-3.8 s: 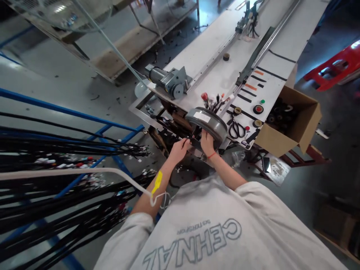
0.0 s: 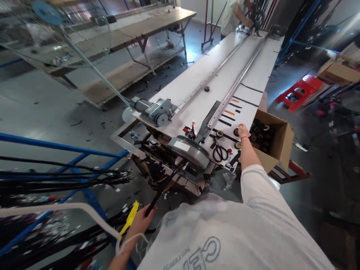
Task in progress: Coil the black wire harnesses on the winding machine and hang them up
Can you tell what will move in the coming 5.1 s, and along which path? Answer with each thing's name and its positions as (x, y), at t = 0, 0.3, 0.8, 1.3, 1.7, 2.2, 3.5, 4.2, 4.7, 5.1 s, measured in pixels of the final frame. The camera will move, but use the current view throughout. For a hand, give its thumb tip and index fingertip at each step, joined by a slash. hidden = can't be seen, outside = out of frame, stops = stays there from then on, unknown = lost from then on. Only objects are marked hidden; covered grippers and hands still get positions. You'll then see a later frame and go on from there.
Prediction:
black wire harness with coloured connectors: (168, 181) (167, 182) (178, 166) (180, 167) (181, 167) (175, 174) (177, 175) (179, 163) (199, 135) (201, 136)
left hand: (157, 207)/(158, 209) (158, 208)/(155, 215) (179, 169)/(177, 177) (178, 172)/(176, 180) (180, 172)/(178, 177) (169, 184)/(170, 191) (170, 186)/(171, 191) (175, 166)/(180, 169) (202, 177)/(188, 158) (190, 179)/(178, 167)
right hand: (241, 127)/(238, 126) (240, 126)/(239, 125) (230, 147)/(240, 151) (233, 146)/(240, 151) (234, 146)/(240, 151) (232, 146)/(241, 151) stops

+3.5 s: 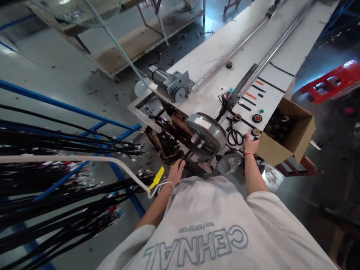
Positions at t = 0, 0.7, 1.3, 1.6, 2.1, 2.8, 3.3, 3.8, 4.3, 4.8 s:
black wire harness with coloured connectors: (191, 152) (194, 142) (219, 116) (219, 118) (220, 116) (221, 116) (221, 116) (222, 114) (227, 112) (233, 105)
left hand: (184, 161)/(184, 166) (190, 144)/(194, 148) (216, 157)/(204, 137) (203, 158)/(193, 145) (178, 173)/(179, 173) (189, 157)/(188, 157) (184, 176)/(180, 177) (181, 169)/(179, 170) (191, 154)/(190, 156) (189, 144)/(193, 148)
right hand: (247, 134)/(256, 139) (248, 134)/(256, 139) (248, 134)/(256, 139) (246, 134)/(256, 139) (247, 134)/(256, 139) (247, 134)/(255, 139) (246, 134)/(255, 139) (246, 135)/(256, 139) (246, 135)/(256, 139) (225, 113)/(224, 115)

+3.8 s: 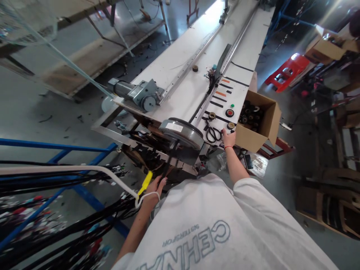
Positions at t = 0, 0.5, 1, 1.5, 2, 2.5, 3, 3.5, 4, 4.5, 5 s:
black wire harness with coloured connectors: (196, 114) (199, 112) (203, 103) (202, 106) (195, 107) (196, 107) (196, 107) (198, 105) (201, 108) stops
black-handled scissors: (212, 132) (212, 132) (212, 132) (212, 132) (213, 137) (218, 142) (179, 164) (211, 140) (211, 137) stops
left hand: (164, 178)/(164, 180) (172, 160)/(173, 162) (169, 151)/(174, 154) (173, 145)/(175, 152) (169, 141)/(165, 144) (167, 140)/(163, 141) (162, 141)/(160, 136) (169, 147)/(174, 144) (183, 149)/(183, 150) (179, 172)/(173, 178) (174, 164)/(174, 167)
right hand: (224, 129)/(233, 131) (224, 129)/(233, 131) (197, 112)/(197, 114) unknown

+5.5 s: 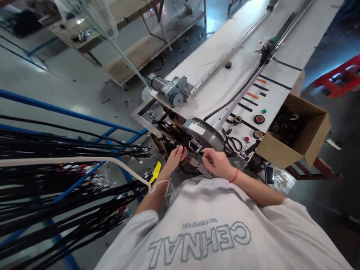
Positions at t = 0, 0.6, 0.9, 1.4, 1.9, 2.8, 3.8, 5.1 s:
black wire harness with coloured connectors: (219, 110) (218, 113) (223, 114) (226, 113) (224, 113) (225, 110) (227, 109) (232, 100)
left hand: (184, 147)/(186, 152) (184, 147)/(187, 152) (190, 152)/(190, 157) (193, 165)/(191, 167) (185, 169)/(185, 172) (192, 154)/(191, 155) (174, 176)/(174, 177) (189, 162)/(187, 165)
right hand: (206, 150)/(204, 144) (197, 148)/(196, 149) (196, 149)/(193, 145) (218, 142)/(221, 135) (249, 136)/(258, 143) stops

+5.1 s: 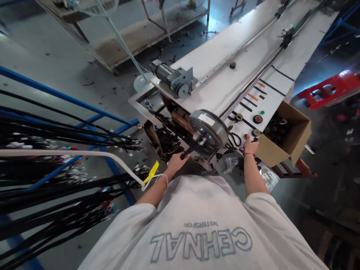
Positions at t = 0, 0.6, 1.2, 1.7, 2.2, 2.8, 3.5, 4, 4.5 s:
black wire harness with coloured connectors: (236, 98) (238, 98) (240, 97) (241, 94) (244, 89) (249, 85) (252, 87) (244, 97) (238, 95)
black-handled scissors: (234, 140) (234, 140) (234, 140) (234, 140) (234, 140) (234, 140) (231, 136) (229, 134) (209, 152)
left hand: (189, 155)/(186, 158) (190, 151)/(188, 156) (195, 147)/(193, 153) (181, 159)/(182, 162) (193, 153)/(191, 150) (195, 142)/(197, 150) (196, 136)/(194, 141) (201, 145)/(196, 142) (188, 133)/(186, 131)
right hand: (247, 135)/(254, 141) (247, 135)/(253, 141) (248, 133)/(254, 141) (246, 134)/(254, 141) (246, 135)/(254, 141) (244, 121)/(252, 117) (225, 117)/(214, 130) (228, 139)/(228, 137) (205, 145)/(199, 166)

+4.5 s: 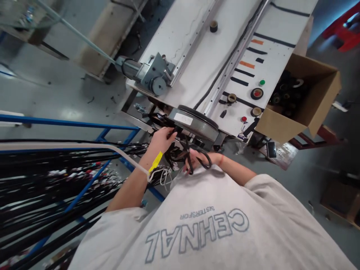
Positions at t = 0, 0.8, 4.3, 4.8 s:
black wire harness with coloured connectors: (222, 69) (226, 62) hidden outside
black-handled scissors: (192, 155) (232, 124) hidden hidden
left hand: (175, 133)/(174, 130) (173, 130)/(178, 121) (170, 146)/(179, 155) unknown
right hand: (188, 146)/(190, 168) (198, 153)/(198, 156) unknown

